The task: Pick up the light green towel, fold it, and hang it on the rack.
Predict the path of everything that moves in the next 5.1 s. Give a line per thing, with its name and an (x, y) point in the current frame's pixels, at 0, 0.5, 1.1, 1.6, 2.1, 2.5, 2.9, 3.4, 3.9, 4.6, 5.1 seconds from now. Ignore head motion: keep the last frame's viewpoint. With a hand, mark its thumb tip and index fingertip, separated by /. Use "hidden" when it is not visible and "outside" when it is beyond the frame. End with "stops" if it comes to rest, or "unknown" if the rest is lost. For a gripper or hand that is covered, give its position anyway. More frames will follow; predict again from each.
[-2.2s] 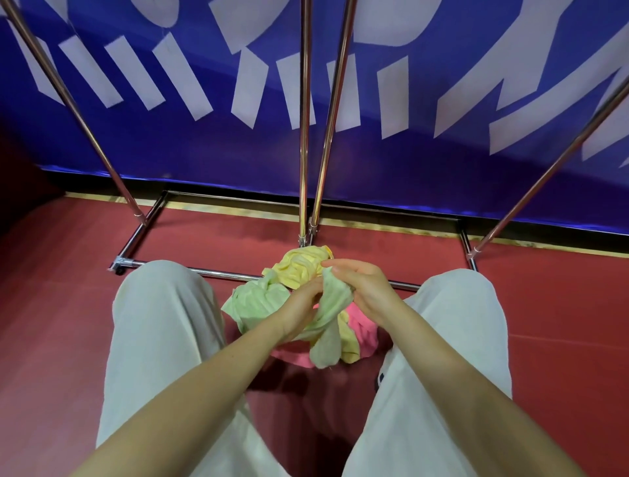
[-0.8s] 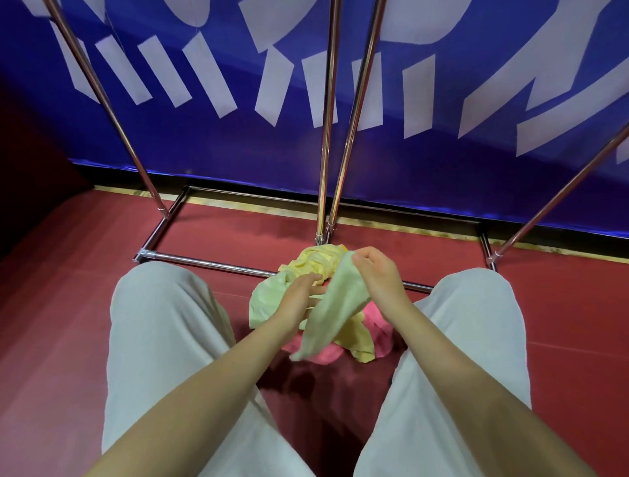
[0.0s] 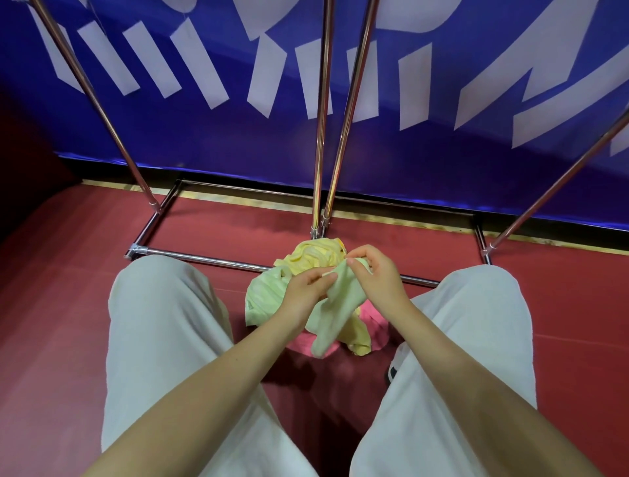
light green towel: (326, 307) (305, 285) (297, 297) (341, 318) (344, 316) (329, 313) (320, 318) (313, 300) (307, 279) (331, 323) (363, 320)
left hand: (336, 275)/(340, 277) (279, 237)/(290, 236) (215, 232)/(219, 226) (275, 256)/(285, 251) (343, 270)/(350, 269) (316, 263)/(323, 265) (309, 267)/(317, 268) (289, 245)/(295, 249) (238, 222)/(244, 221) (293, 262)/(300, 263) (350, 271)/(361, 285)
right hand: (349, 259)/(346, 260) (333, 276)/(344, 285) (352, 300)/(372, 311) (371, 261)/(358, 259) (362, 250)/(353, 260) (337, 281)/(332, 266) (334, 281)/(335, 257) (353, 276)/(351, 282) (374, 278)/(364, 268) (363, 264)/(349, 261) (366, 253)/(362, 265)

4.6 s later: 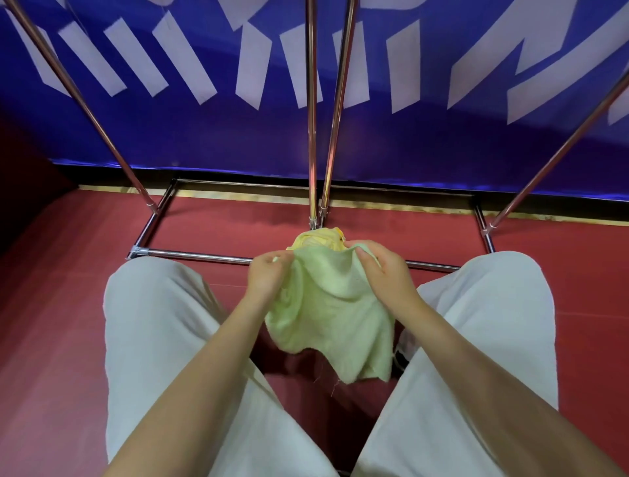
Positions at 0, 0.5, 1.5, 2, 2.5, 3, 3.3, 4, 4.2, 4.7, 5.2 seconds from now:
light green towel: (330, 310) (362, 305) (309, 290) (310, 294) (348, 317) (315, 287) (325, 291) (324, 296) (329, 295) (330, 295) (320, 291)
left hand: (289, 252)/(297, 253) (347, 258)/(358, 270) (258, 233)/(261, 231) (235, 246)/(234, 260) (286, 254)/(302, 248) (309, 244)/(314, 236) (310, 247)/(317, 239) (312, 249)/(319, 248) (319, 246)/(328, 244) (323, 248)/(336, 248) (301, 235)/(308, 231)
right hand: (359, 250)/(344, 247) (361, 238)/(358, 250) (343, 273)/(355, 287) (376, 270)/(370, 270) (349, 269)/(348, 254) (345, 259)/(335, 247) (340, 254)/(331, 257) (326, 248)/(323, 258) (324, 243)/(319, 245) (330, 242)/(334, 243) (325, 257)/(324, 247)

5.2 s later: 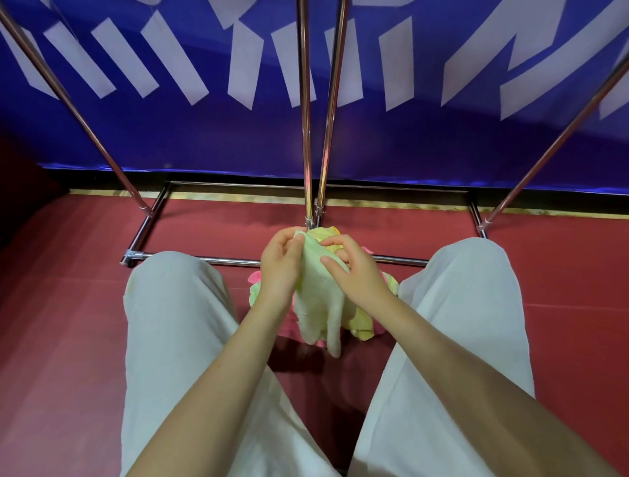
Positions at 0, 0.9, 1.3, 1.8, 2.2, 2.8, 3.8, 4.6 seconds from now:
light green towel: (318, 292) (287, 306) (286, 291) (298, 295) (317, 280) (330, 278) (306, 295) (326, 301)
left hand: (298, 236)/(305, 231) (203, 242)/(206, 229) (207, 235)/(214, 229) (201, 243)/(207, 235) (208, 238)/(215, 232) (238, 245)/(244, 239) (288, 248)/(297, 242) (328, 243)/(335, 240)
right hand: (322, 257)/(321, 248) (355, 298)/(364, 290) (369, 287)/(376, 292) (379, 268)/(377, 273) (401, 236)/(404, 247) (400, 232)/(399, 238) (311, 253)/(301, 244) (327, 244)/(331, 247)

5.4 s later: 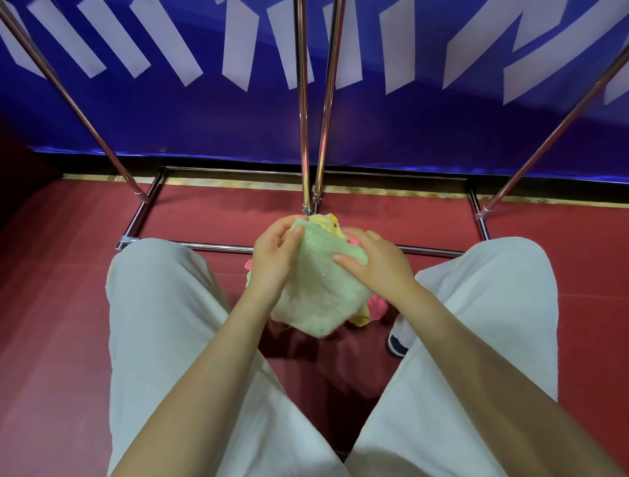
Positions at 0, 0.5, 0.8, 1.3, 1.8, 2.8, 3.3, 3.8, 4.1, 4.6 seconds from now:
light green towel: (316, 280) (319, 258) (323, 259) (314, 287) (312, 287) (314, 275) (319, 267) (300, 260) (283, 256) (285, 261)
left hand: (298, 226)/(306, 220) (279, 216)/(285, 207) (270, 216)/(275, 205) (277, 245)/(283, 237) (295, 240)/(303, 237) (296, 234)/(304, 228) (318, 220)/(324, 220) (290, 211)/(300, 207) (259, 202)/(267, 197) (213, 211)/(223, 215)
right hand: (335, 256)/(341, 236) (354, 239)/(367, 240) (355, 228)/(370, 236) (339, 245)/(344, 247) (306, 238)/(315, 247) (310, 234)/(314, 228) (326, 219)/(325, 215) (303, 242)/(303, 231) (280, 288)/(282, 275) (309, 253)/(306, 256)

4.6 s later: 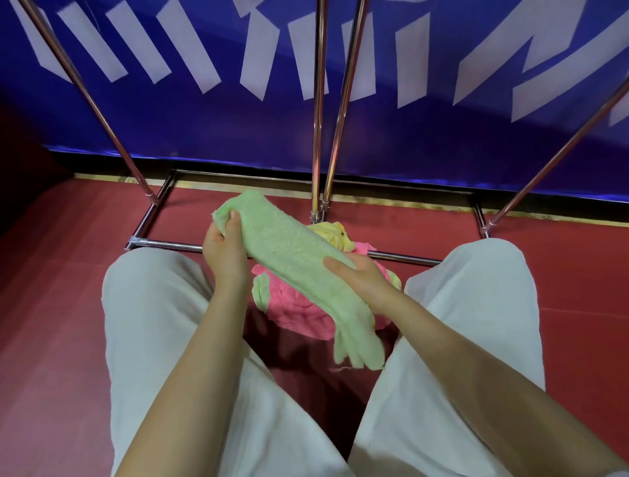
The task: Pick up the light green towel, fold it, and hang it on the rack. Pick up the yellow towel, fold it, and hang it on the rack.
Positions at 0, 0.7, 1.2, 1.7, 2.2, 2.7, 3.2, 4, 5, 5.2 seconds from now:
light green towel: (300, 266) (371, 135) outside outside outside outside outside hidden hidden hidden
yellow towel with stripes: (332, 235) (332, 235) (332, 235) (332, 235) (332, 235) (332, 235) (332, 235) (315, 224) (323, 209) (329, 191)
left hand: (234, 214)/(243, 218) (294, 88)/(300, 84) outside outside outside outside (334, 172)/(345, 177) (295, 280)/(298, 283) (319, 208)/(323, 205) (326, 192)/(335, 191)
right hand: (325, 259)/(321, 262) (349, 64)/(351, 77) outside outside outside outside (400, 210)/(389, 208) (341, 238)/(349, 234) (340, 210)/(339, 214) (340, 192)/(338, 195)

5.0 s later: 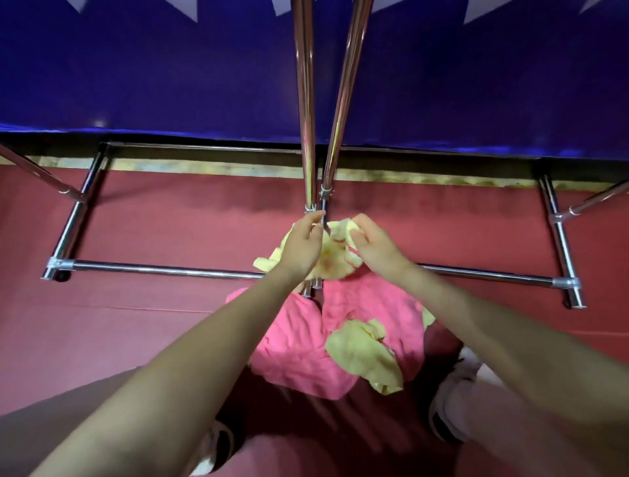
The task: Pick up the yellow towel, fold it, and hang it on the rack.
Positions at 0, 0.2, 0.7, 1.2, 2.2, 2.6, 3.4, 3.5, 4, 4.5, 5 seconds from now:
yellow towel with stripes: (324, 252) (333, 256) (372, 458) outside outside outside outside outside outside outside outside
left hand: (317, 228)/(323, 217) (329, 218)/(345, 212) (264, 369)/(296, 380) (132, 406)/(174, 405) outside (130, 454)/outside (121, 458)/outside outside outside outside (124, 475)/outside
right hand: (352, 231)/(350, 236) (356, 228)/(351, 232) (403, 395)/(432, 406) (577, 427)/(544, 419) outside outside outside outside outside outside/(436, 469) (469, 445)/(445, 442)

